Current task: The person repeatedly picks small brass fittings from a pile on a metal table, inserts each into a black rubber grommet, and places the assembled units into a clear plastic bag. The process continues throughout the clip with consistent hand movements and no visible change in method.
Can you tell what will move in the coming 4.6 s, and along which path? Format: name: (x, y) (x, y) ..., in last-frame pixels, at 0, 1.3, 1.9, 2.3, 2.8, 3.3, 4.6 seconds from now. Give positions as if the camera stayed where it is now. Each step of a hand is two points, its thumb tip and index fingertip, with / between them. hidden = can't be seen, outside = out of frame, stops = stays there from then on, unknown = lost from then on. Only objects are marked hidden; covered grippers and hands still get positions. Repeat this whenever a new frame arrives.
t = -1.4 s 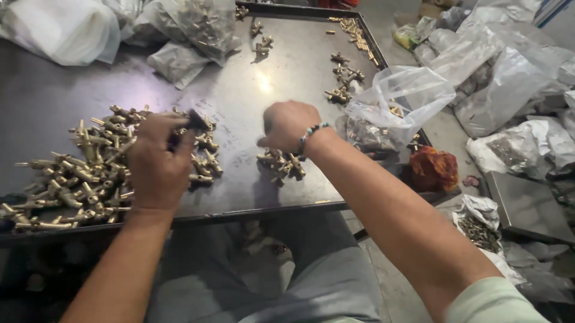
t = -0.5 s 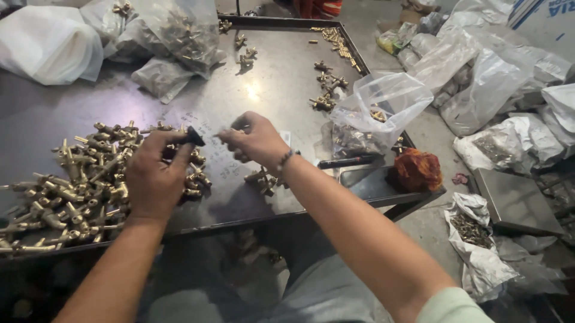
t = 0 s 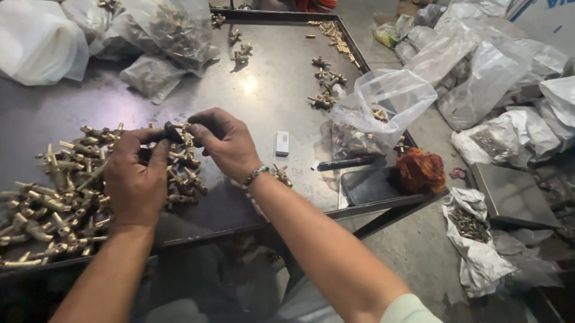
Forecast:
black knob-shaped tool: (171, 134) (189, 143) (182, 147) (187, 146) (171, 132) (158, 128) (208, 139)
brass valve fitting: (185, 131) (198, 142) (191, 138) (192, 140) (220, 127) hidden hidden
handful of brass fittings: (279, 176) (279, 176) (279, 176) (279, 176) (279, 176) (270, 185) (236, 142)
left hand: (164, 142)/(155, 134) (181, 146)/(178, 135) (171, 149)/(170, 142) (181, 150)/(176, 140) (165, 149)/(157, 144) (154, 140)/(139, 139) (203, 147)/(196, 137)
right hand: (193, 128)/(192, 123) (207, 142)/(200, 132) (205, 151)/(199, 140) (205, 142)/(199, 135) (224, 125)/(218, 120) (261, 198)/(273, 162) (242, 133)/(238, 116)

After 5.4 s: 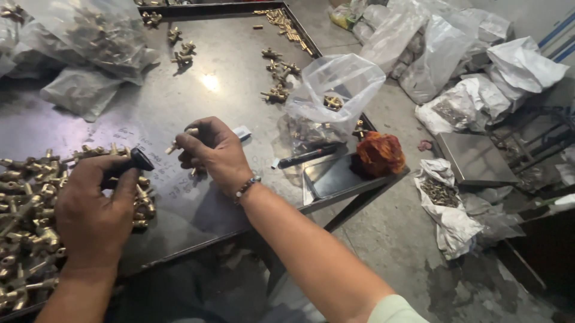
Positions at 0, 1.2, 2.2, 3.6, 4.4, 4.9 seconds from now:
black knob-shaped tool: (138, 160) (151, 169) (154, 170) (151, 165) (156, 168) (112, 150)
handful of brass fittings: (188, 149) (169, 168) (173, 167) (175, 159) (173, 168) hidden
left hand: (134, 171)/(122, 167) (144, 177)/(135, 170) (144, 179)/(134, 173) (147, 173)/(135, 164) (150, 179)/(141, 165) (116, 165)/(97, 164)
right hand: (183, 138)/(189, 132) (174, 159)/(168, 157) (180, 150)/(176, 154) (181, 150)/(175, 160) (173, 161)/(178, 173) (199, 136)/(195, 117)

